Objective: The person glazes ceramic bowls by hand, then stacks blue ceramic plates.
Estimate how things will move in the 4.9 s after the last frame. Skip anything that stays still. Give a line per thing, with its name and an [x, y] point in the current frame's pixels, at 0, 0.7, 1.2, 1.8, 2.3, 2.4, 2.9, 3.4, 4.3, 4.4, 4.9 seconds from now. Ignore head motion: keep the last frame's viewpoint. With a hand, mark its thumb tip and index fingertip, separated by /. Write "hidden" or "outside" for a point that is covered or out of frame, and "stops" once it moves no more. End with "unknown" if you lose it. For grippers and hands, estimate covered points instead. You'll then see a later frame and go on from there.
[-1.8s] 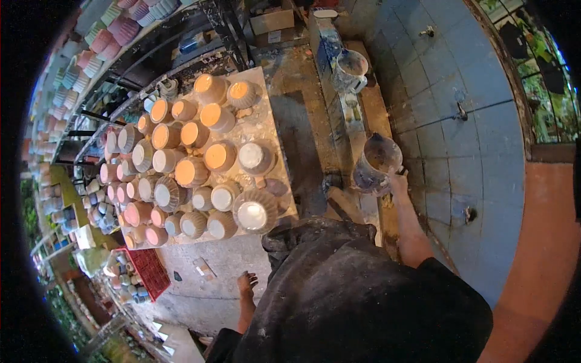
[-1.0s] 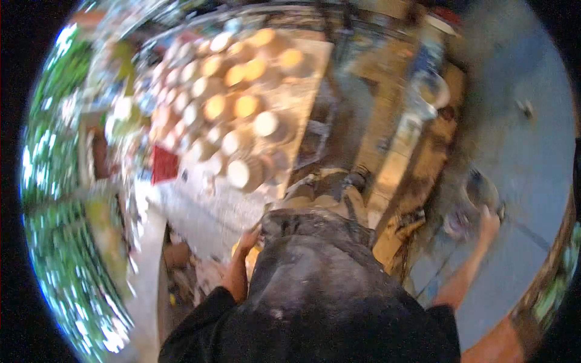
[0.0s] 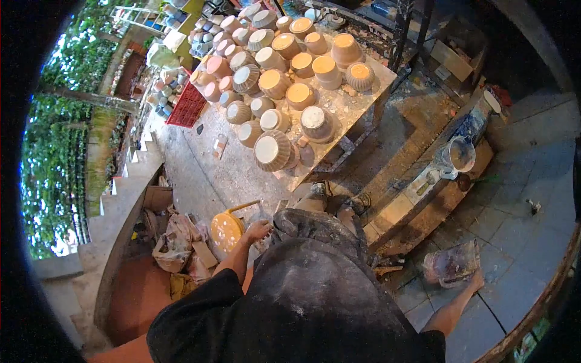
clay-stained plastic jug: [453, 264] [447, 277] [452, 261] [439, 276] [443, 274] stops
left hand: [271, 227]/[272, 229] [283, 214]/[283, 217] [272, 230]/[271, 232] [278, 227]/[277, 228] [282, 225]/[283, 228] [282, 225]/[282, 228] [281, 226]/[282, 228] [282, 228]/[281, 231] [281, 226]/[282, 229] stops
right hand: [480, 267]/[480, 274] [469, 282]/[472, 280] [448, 276]/[447, 279] [446, 282]/[444, 282] [438, 294]/[443, 294] [439, 295]/[445, 295] [442, 294]/[446, 291] [442, 293]/[448, 291] [442, 293]/[445, 292] [443, 290]/[444, 290] [450, 291]/[449, 292]

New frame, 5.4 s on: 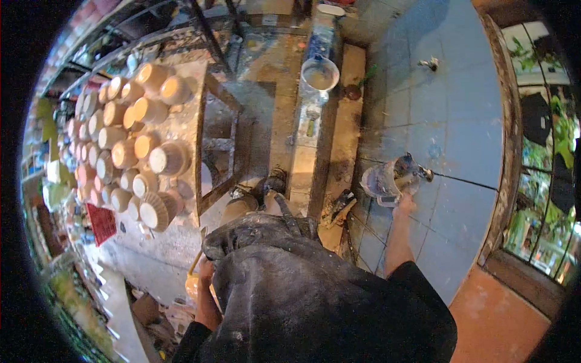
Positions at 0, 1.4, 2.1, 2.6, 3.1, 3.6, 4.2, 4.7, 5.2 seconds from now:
clay-stained plastic jug: [390, 181] [390, 180] [391, 181] [388, 181] [391, 177] [391, 178] [359, 171] [310, 162] [308, 173]
left hand: [215, 263]/[216, 257] [217, 257]/[220, 259] [215, 258]/[218, 260] [216, 257]/[219, 258] [214, 258]/[218, 259] [212, 264]/[214, 263] [210, 263]/[212, 260] [208, 274]/[209, 269] [210, 273]/[209, 269]
right hand: [404, 192]/[405, 193] [403, 191]/[403, 190] [405, 192]/[404, 193] [406, 190]/[404, 193] [405, 189]/[406, 191] [405, 191]/[404, 192] [368, 180]/[369, 180] [318, 175]/[320, 172] [398, 162]/[413, 160]

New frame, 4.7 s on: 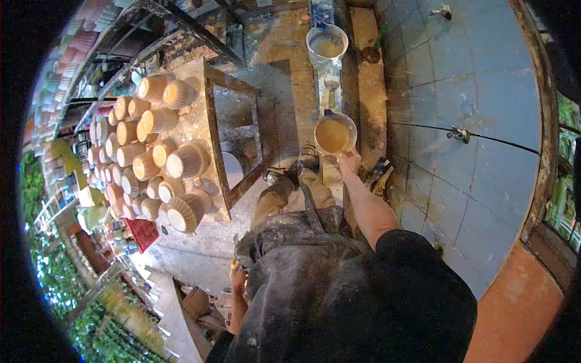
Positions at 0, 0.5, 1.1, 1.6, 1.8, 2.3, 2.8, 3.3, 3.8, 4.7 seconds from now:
clay-stained plastic jug: [335, 135] [335, 147] [335, 147] [335, 147] [335, 147] [335, 147] hidden hidden hidden hidden
left hand: [245, 265]/[246, 260] [248, 264]/[246, 259] [254, 265]/[255, 262] [251, 269]/[255, 270] [241, 270]/[245, 269] [247, 285]/[251, 283] [237, 306]/[239, 303] [222, 297]/[225, 295] [190, 288]/[192, 286] [148, 293]/[149, 292]
right hand: [345, 148]/[348, 144] [429, 125]/[444, 121] [459, 123]/[461, 124] [380, 178]/[382, 181] [355, 195]/[356, 200] [296, 211]/[298, 212] [235, 243]/[238, 245] [170, 239]/[171, 240] [138, 247]/[140, 246] [118, 267]/[119, 266]

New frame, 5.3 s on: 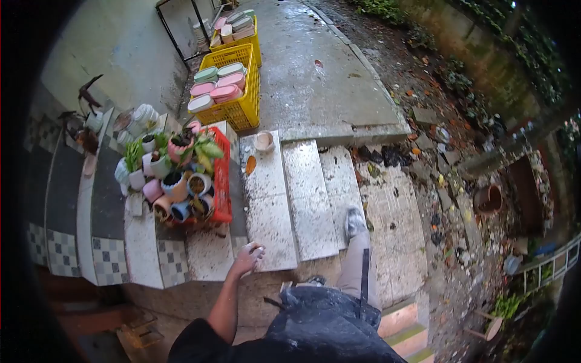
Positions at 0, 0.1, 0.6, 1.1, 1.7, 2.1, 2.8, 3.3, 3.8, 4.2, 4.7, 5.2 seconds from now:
left hand: [260, 250]/[262, 250] [257, 227]/[259, 227] [285, 212]/[288, 219] [241, 69]/[243, 74] [231, 34]/[233, 36] [247, 16]/[249, 18] outside outside outside outside outside outside
right hand: [367, 323]/[367, 324] [379, 292]/[378, 294] [390, 127]/[390, 131] [330, 42]/[331, 46] outside outside outside outside outside outside outside outside

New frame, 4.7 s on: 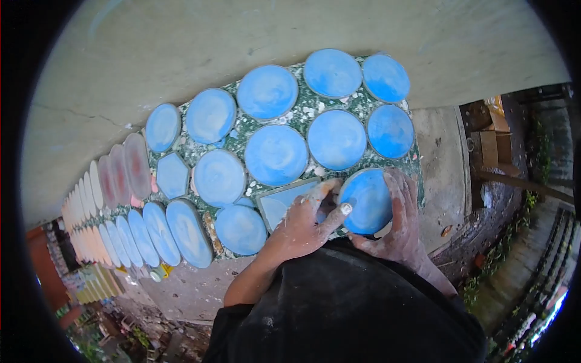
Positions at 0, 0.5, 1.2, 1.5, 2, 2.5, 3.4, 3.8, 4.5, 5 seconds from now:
round blue plate: [367, 201] [316, 201] [268, 206] [200, 227] [162, 202] [108, 250] [116, 250] stops
round blue plate: [390, 131] [390, 131] [390, 131] [390, 131] [390, 131] [390, 131] [387, 129] [345, 188] [283, 215] [169, 205]
round translucent mold: [367, 201] [318, 200] [290, 195] [362, 189] [363, 192] [364, 191] stops
round translucent mold: [390, 132] [390, 132] [390, 132] [390, 132] [390, 132] [390, 132] [387, 130] [345, 188] [300, 197] [393, 136]
left hand: [341, 206]/[337, 188] [285, 199]/[294, 189] [260, 257]/[251, 170] [172, 248]/[194, 184] [145, 196]/[146, 190] [103, 256]/[105, 255] [115, 221]/[109, 219] [327, 190]/[323, 168] [301, 251]/[310, 161] [142, 224]/[150, 188]
right hand: [359, 228]/[386, 174] [347, 182]/[341, 176] [283, 236]/[279, 214] [370, 196]/[371, 185] [361, 184]/[366, 165] [301, 229]/[295, 186] [385, 149]/[407, 114] [384, 189]/[386, 176] [319, 237]/[319, 214] [417, 138]/[421, 134]

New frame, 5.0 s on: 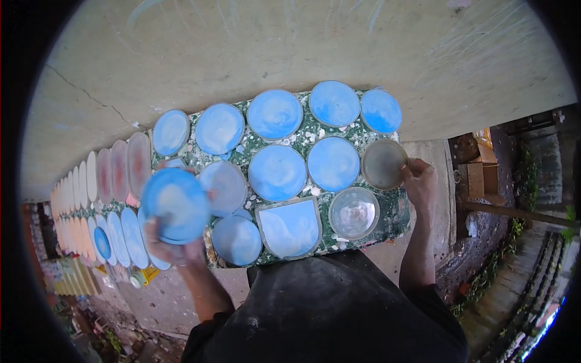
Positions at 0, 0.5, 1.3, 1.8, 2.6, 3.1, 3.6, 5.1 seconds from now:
round blue plate: [175, 205] [95, 243] [100, 245] stops
round blue plate: [381, 111] [377, 110] [272, 214] [292, 237] [206, 227] [81, 241] [98, 241] [92, 248]
round blue plate: [334, 103] [334, 103] [334, 103] [334, 103] [334, 103] [334, 103] [335, 104] [256, 222]
round translucent mold: [381, 112] [377, 111] [275, 214] [296, 225] [391, 112] [375, 113] stops
round translucent mold: [334, 104] [334, 104] [334, 104] [334, 104] [334, 104] [334, 104] [334, 105] [268, 208]
left hand: [148, 218]/[159, 185] [88, 244]/[88, 242] [134, 233]/[151, 207] [260, 222]/[273, 206] [175, 220]/[204, 182] [76, 250]/[80, 244] [97, 249]/[96, 253] [271, 247]/[261, 174]
right hand: [406, 166]/[410, 163] [375, 129]/[388, 97] [283, 244]/[294, 162] [319, 212]/[308, 213] [414, 107]/[410, 106] [402, 115]/[410, 105] [328, 114]/[347, 84] [273, 236]/[265, 218]

